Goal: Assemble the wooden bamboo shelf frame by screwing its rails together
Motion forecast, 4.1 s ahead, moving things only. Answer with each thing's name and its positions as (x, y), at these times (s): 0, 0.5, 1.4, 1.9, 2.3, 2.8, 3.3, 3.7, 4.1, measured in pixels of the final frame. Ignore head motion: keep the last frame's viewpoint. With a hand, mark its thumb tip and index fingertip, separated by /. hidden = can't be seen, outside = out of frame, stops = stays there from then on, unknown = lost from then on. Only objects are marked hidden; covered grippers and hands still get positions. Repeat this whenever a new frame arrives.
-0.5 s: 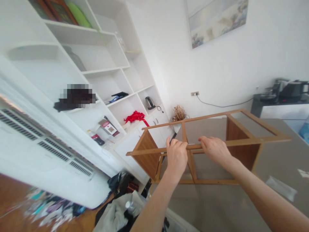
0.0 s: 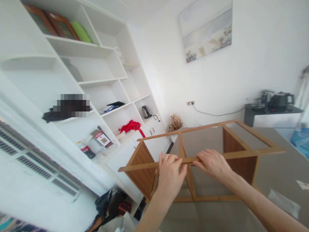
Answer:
small silver hex key: hidden hidden (188, 157) (183, 159) (179, 161) (187, 154) (183, 158) (179, 161) (178, 153)
left hand: (183, 165)/(185, 164) (177, 160)/(180, 164) (182, 160)/(187, 159) (179, 167)/(183, 164) (176, 161)/(179, 162) (182, 159)/(188, 157) (181, 166)/(184, 164) (176, 161)/(180, 162) (181, 160)/(184, 159)

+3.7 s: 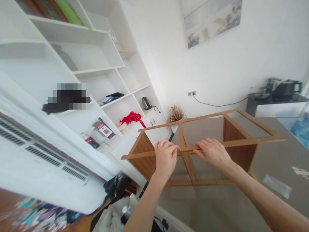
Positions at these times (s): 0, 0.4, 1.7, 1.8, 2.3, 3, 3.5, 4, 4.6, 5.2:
small silver hex key: (179, 148) (178, 141) (179, 148) (179, 149) (187, 144) (180, 149) hidden hidden (180, 149) (179, 141)
left hand: (176, 149)/(180, 149) (180, 147)/(183, 147) (177, 148)/(179, 150) (178, 148)/(180, 150) (180, 148)/(186, 145) (176, 150)/(180, 150) (180, 148)/(180, 150) (181, 150)/(186, 149) (176, 150)/(180, 149) (180, 147)/(184, 147)

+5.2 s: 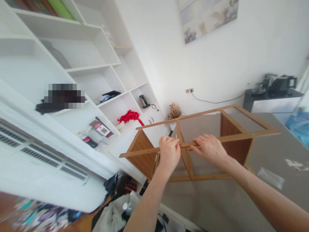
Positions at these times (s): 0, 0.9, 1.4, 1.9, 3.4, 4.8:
small silver hex key: (176, 137) (174, 146) (175, 146) hidden (180, 150) hidden
left hand: (177, 144)/(182, 144) (176, 147)/(178, 142) (175, 152)/(174, 148) (173, 152)/(171, 150) (171, 152)/(169, 149) (165, 156)/(164, 145)
right hand: (193, 146)/(195, 143) (177, 148)/(176, 149) (177, 146)/(180, 147) unknown

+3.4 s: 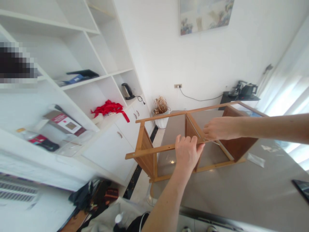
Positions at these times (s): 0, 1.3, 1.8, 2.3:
left hand: (204, 145)/(197, 143) (193, 151)/(189, 138) stops

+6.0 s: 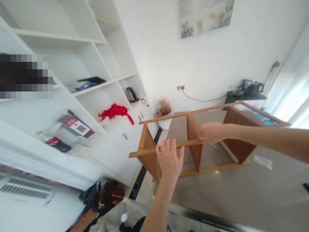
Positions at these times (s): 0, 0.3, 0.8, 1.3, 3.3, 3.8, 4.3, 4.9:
small silver hex key: (213, 145) (212, 144) (196, 141) (203, 136) hidden (200, 132) (206, 137) (216, 144)

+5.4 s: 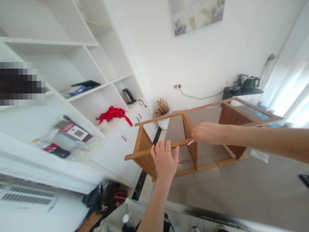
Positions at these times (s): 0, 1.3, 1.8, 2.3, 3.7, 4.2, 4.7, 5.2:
small silver hex key: (191, 142) hidden hidden hidden (197, 136) (198, 134) (202, 136) (202, 142)
left hand: (176, 148)/(171, 142) (176, 148)/(170, 142) (177, 148)/(171, 142) (177, 148)/(170, 143) (197, 137)/(196, 139) (198, 136)/(198, 138) (199, 137)/(200, 141) (199, 135)/(196, 140)
right hand: (197, 138)/(198, 140) (194, 135)/(200, 137) (203, 138)/(203, 141) (201, 139)/(201, 143) (193, 136)/(199, 136) (199, 128)/(201, 130) (207, 135)/(210, 139) (204, 131)/(208, 137)

